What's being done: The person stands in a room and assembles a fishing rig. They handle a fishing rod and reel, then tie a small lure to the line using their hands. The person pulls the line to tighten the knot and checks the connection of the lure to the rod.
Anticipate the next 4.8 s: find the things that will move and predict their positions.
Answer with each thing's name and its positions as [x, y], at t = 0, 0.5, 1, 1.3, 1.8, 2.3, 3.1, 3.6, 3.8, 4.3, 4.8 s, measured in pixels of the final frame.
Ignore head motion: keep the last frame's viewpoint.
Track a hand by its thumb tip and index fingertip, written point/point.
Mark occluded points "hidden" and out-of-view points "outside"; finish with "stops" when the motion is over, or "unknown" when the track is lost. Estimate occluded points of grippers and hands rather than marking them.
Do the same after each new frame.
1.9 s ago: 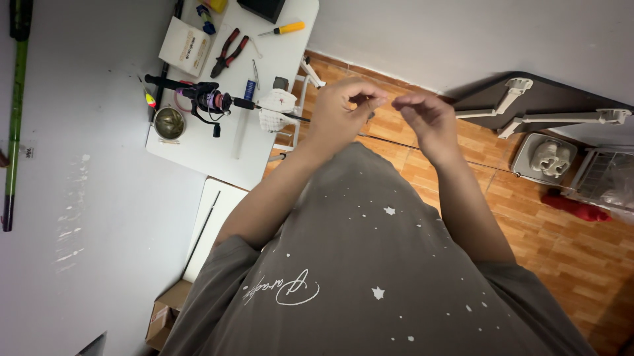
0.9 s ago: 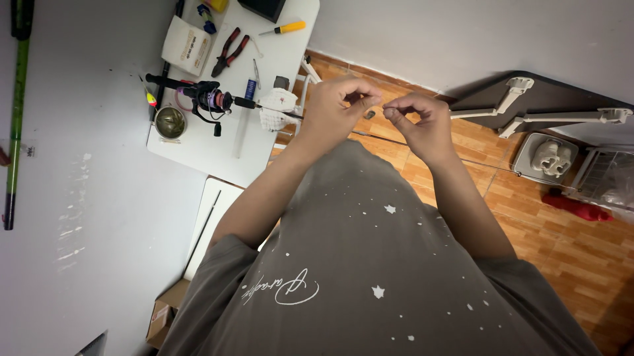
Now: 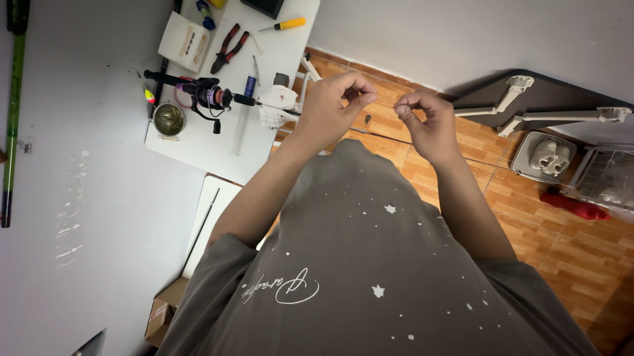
small metal fishing lure: [368, 119] [372, 111] [369, 119] [370, 111] [374, 121] [372, 124] [370, 122] [421, 142] [440, 149] [455, 148] [449, 149]
thin clear fishing line: [385, 101] [384, 101] [383, 101] [384, 97] [386, 93] [364, 93] [367, 101] [379, 101] [397, 85] [394, 102] [394, 110]
left hand: [375, 96]/[370, 94] [369, 93]/[365, 94] [360, 87]/[357, 88] [365, 89]/[363, 86] [356, 108]/[378, 72] [359, 89]/[361, 86] [363, 92]/[362, 92] [361, 90]/[360, 90] [359, 93]/[358, 92] [350, 78]/[350, 79] [348, 79]/[347, 83]
right hand: [397, 107]/[400, 107] [400, 107]/[404, 108] [403, 106]/[406, 109] [403, 104]/[405, 105] [407, 104]/[406, 106] [403, 111]/[402, 97] [389, 132]/[396, 93] [407, 119]/[387, 126] [445, 103]/[435, 103] [471, 150]/[471, 139] [453, 153]/[456, 145]

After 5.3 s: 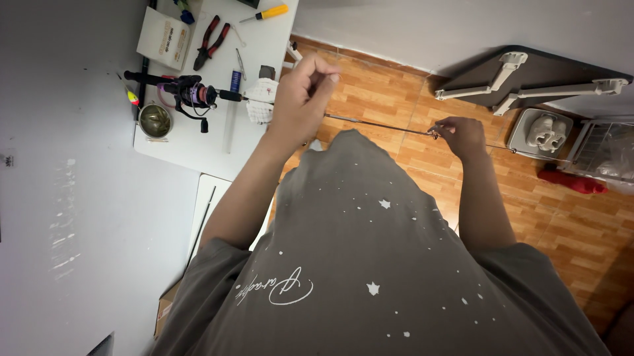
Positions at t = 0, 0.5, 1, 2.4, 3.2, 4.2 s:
thin clear fishing line: [382, 100] [387, 103] [393, 108] stops
left hand: [334, 76]/[332, 79] [341, 84]/[338, 88] [346, 90]/[345, 92] [343, 91]/[343, 93] [345, 91]/[344, 92] [351, 97]/[348, 98]
right hand: [436, 129]/[440, 123] [436, 130]/[439, 123] [445, 133]/[447, 126] [437, 128]/[440, 123] [430, 123]/[433, 117] [425, 128]/[424, 123]

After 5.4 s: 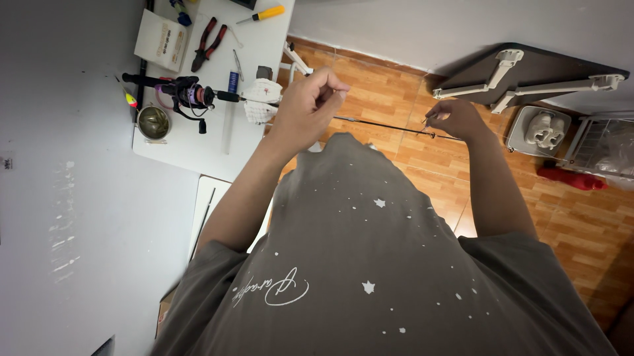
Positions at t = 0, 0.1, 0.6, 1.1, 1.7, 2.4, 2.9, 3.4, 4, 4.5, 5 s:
small metal fishing lure: [426, 121] [425, 121] [426, 123] [423, 126] [420, 124] [417, 125] [421, 118] [427, 112] [431, 106] [434, 106] [429, 100]
thin clear fishing line: [386, 104] [386, 104] [387, 104] [386, 106] [387, 107] [386, 106] [389, 103] [393, 101] [391, 91] [398, 89] [392, 90]
left hand: [343, 93]/[340, 95] [343, 92]/[339, 95] [344, 91]/[342, 93] [345, 92]/[341, 95] [348, 95]/[343, 99] [352, 92]/[346, 96] [356, 93]/[352, 96] [356, 94]/[349, 98] [350, 83]/[347, 80] [358, 67]/[349, 91] [350, 79]/[345, 72]
right hand: [431, 121]/[431, 117] [431, 122]/[432, 117] [430, 124]/[431, 120] [423, 130]/[427, 127] [422, 128]/[426, 124] [421, 124]/[424, 126] [422, 122]/[425, 120] [431, 112]/[435, 111] [433, 107]/[438, 105] [436, 105]/[441, 104] [432, 102]/[437, 99]

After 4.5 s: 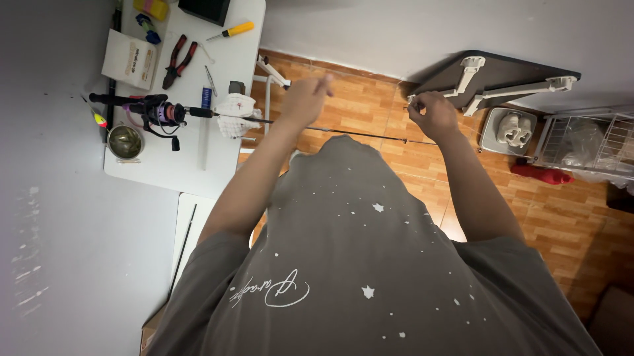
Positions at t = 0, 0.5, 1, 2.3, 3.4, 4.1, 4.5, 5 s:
small metal fishing lure: [408, 109] [403, 103] [397, 102] [384, 104] [380, 104] [390, 111] [392, 108] [386, 104]
thin clear fishing line: [372, 95] [367, 96] [389, 104] [382, 102] stops
left hand: [332, 77]/[325, 100] [325, 89]/[320, 82] [381, 110]/[377, 110] [381, 99]/[379, 101] [381, 102]/[378, 103] [382, 112]/[380, 114] [382, 113]/[382, 114] [383, 105]/[382, 106]
right hand: [410, 108]/[414, 106] [405, 105]/[410, 103] [400, 103]/[405, 100] [387, 105]/[393, 102] [383, 107]/[387, 104] [386, 100]/[390, 97] [388, 97]/[394, 95] [384, 101]/[392, 99]

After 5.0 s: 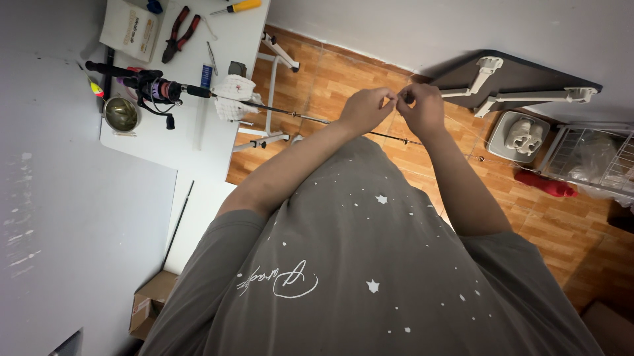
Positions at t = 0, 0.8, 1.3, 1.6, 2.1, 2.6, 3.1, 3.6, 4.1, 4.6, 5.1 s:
small metal fishing lure: [398, 101] [397, 105] [411, 110] [409, 116] [420, 130] [425, 158] [416, 172] [416, 175] [416, 173] [404, 169] [406, 166]
thin clear fishing line: [397, 96] [386, 93] [379, 81] [383, 98] [384, 138] [385, 172] [385, 185] [388, 175] [354, 174] [349, 175] [371, 167]
left hand: [395, 101]/[393, 103] [377, 85]/[374, 84] [344, 54]/[343, 56] [351, 84]/[350, 83] [339, 150]/[341, 146] [336, 195]/[340, 194] [349, 202]/[349, 200] [356, 191]/[357, 184] [313, 177]/[302, 174] [304, 177]/[295, 169] [329, 173]/[329, 172]
right hand: [396, 97]/[404, 96] [399, 108]/[403, 107] [413, 110]/[419, 111] [411, 115]/[416, 116] [421, 131]/[426, 127] [426, 151]/[430, 150] [417, 171]/[424, 174] [417, 175]/[422, 177] [417, 174]/[421, 174] [405, 171]/[411, 173] [407, 167]/[413, 169]

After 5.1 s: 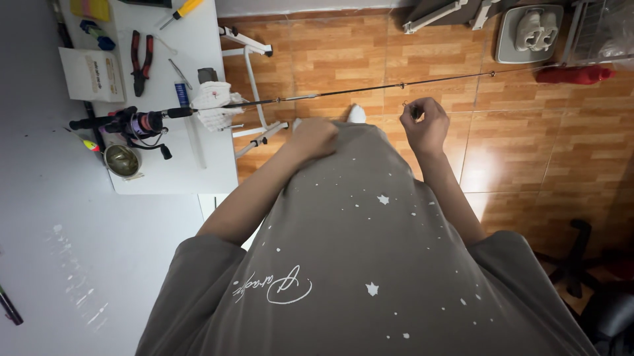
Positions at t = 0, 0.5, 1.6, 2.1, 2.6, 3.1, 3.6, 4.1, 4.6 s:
small metal fishing lure: [405, 107] [395, 108] [391, 102] [393, 96] [389, 99] [388, 95] [389, 95] [394, 96] [404, 96]
thin clear fishing line: [369, 121] [352, 131] [370, 110] [351, 130] [349, 143] [359, 157] [361, 155] [369, 144] [369, 137]
left hand: [329, 142]/[329, 141] [305, 164]/[289, 161] [349, 163]/[348, 117] [311, 170]/[300, 166] [304, 192]/[291, 193] [331, 207]/[317, 206] [331, 205]/[317, 206] [343, 191]/[314, 197] [335, 156]/[324, 160]
right hand: [407, 108]/[413, 108] [395, 109]/[401, 108] [392, 101]/[398, 101] [393, 97]/[400, 97] [390, 101]/[396, 100] [387, 96]/[394, 97] [387, 94]/[394, 94] [394, 94]/[399, 95] [406, 93]/[411, 94]

